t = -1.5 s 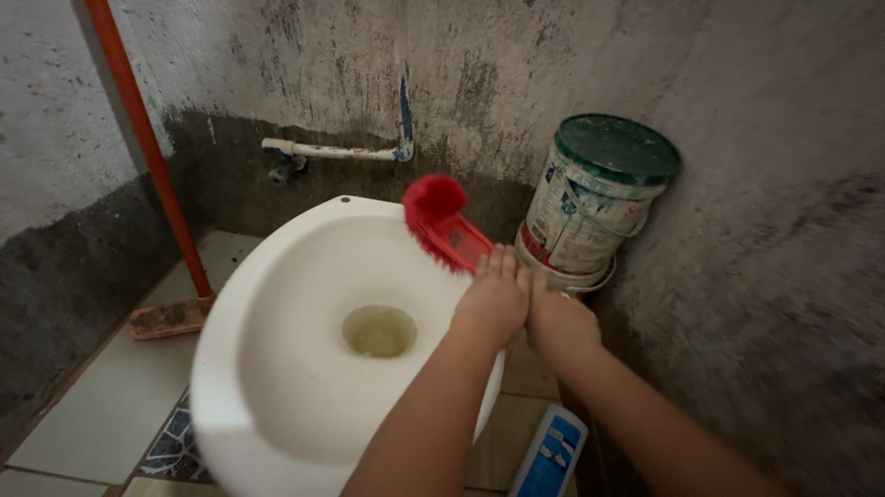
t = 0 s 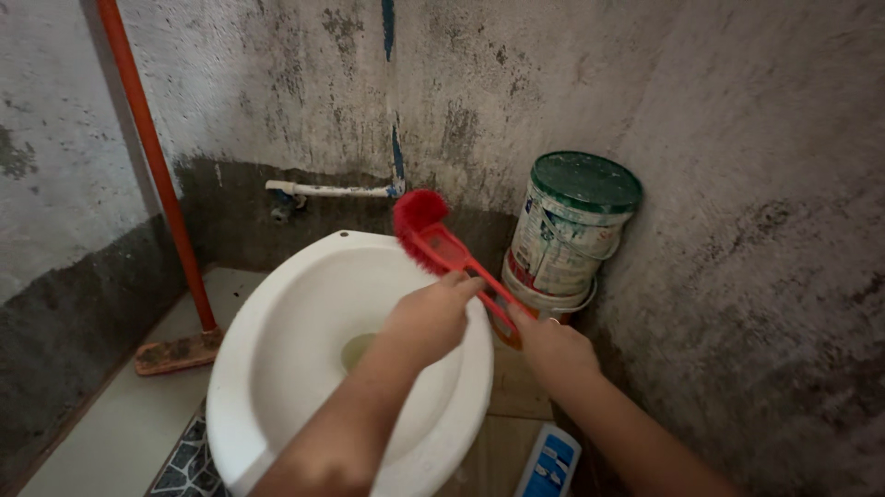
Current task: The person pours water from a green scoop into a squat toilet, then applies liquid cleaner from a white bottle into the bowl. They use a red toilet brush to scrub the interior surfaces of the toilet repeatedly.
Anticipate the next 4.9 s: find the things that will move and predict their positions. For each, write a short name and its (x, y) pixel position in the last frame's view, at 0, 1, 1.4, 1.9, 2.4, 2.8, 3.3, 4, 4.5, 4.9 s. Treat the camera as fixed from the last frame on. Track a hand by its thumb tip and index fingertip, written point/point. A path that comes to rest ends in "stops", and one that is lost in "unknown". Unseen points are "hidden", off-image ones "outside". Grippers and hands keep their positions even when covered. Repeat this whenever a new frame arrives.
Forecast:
red toilet brush: (487, 283) (465, 276) (464, 285) (464, 281) (359, 296) (434, 278) (378, 296) (354, 317) (322, 301) (365, 260)
left hand: (450, 314)/(476, 282) (314, 370)/(306, 317) (300, 365)/(286, 314) (286, 354)/(281, 302) (291, 378)/(285, 318) (281, 372)/(274, 315) (276, 372)/(271, 314) (251, 361)/(248, 306) stops
right hand: (536, 337)/(519, 310) (500, 328)/(490, 299) (491, 340)/(487, 303) (477, 340)/(479, 304) (402, 356)/(391, 316) (459, 327)/(455, 293) (428, 353)/(406, 308) (423, 374)/(395, 331) (378, 353)/(355, 321) (392, 312)/(383, 271)

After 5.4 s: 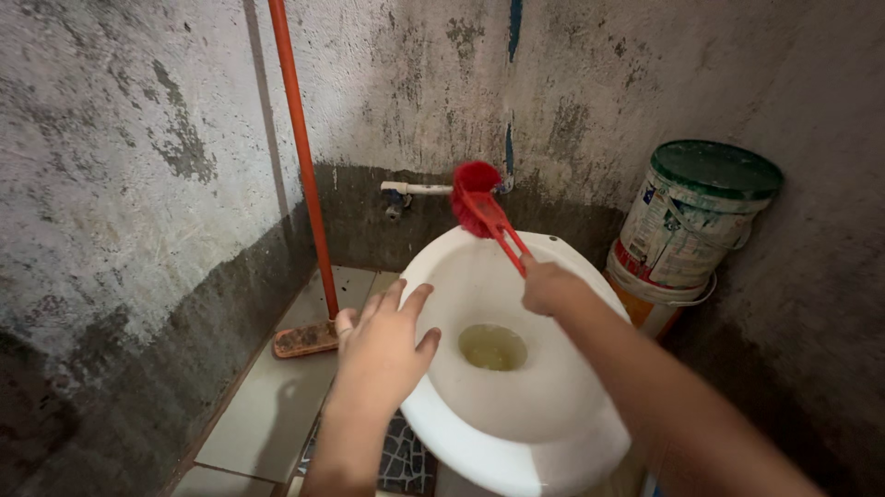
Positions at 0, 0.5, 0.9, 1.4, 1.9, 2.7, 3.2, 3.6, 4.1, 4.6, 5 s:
red toilet brush: (514, 248) (507, 275) (484, 355) (481, 322) (478, 330) (475, 357) (475, 328) (525, 343) (399, 319) (402, 327) (431, 375)
left hand: (434, 334)/(426, 282) (420, 337)/(416, 285) (412, 322)/(413, 281) (423, 316)/(415, 280) (417, 296)/(407, 265) (409, 325)/(400, 288) (419, 326)/(413, 286) (419, 314)/(417, 276) (337, 272)/(338, 233) (343, 289)/(345, 242) (397, 315)/(399, 268)
right hand: (535, 294)/(525, 257) (553, 325)/(525, 285) (576, 405)/(522, 362) (557, 373)/(509, 329) (549, 379)/(505, 345) (558, 405)/(509, 371) (536, 379)/(505, 347) (501, 355)/(517, 355) (356, 335)/(362, 323) (367, 345)/(362, 345) (379, 403)/(384, 380)

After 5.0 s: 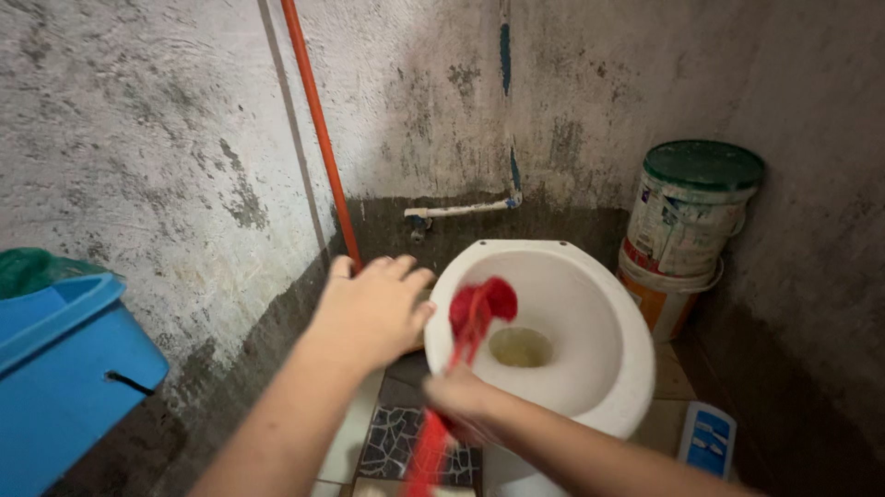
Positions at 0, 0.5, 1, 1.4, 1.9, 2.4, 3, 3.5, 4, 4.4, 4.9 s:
red toilet brush: (459, 362) (479, 363) (489, 346) (581, 417) (576, 415) (579, 410) (544, 393) (522, 372) (535, 401) (672, 403) (588, 402)
left hand: (427, 308)/(425, 274) (449, 324)/(449, 296) (433, 334)/(451, 306) (494, 318)/(516, 294) (499, 328)/(512, 294) (483, 359)/(508, 317) (482, 407)/(499, 341) (506, 371)/(502, 334) (514, 364)/(508, 329) (522, 377)/(516, 336) (518, 375)/(511, 333)
right hand: (419, 387)/(422, 370) (468, 392)/(476, 408) (475, 368)/(481, 370) (669, 486)/(603, 451) (640, 475)/(581, 436) (661, 476)/(615, 431) (636, 430)/(585, 405) (585, 397)/(554, 383) (618, 421)/(586, 415) (742, 367)/(711, 378) (651, 401)/(621, 398)

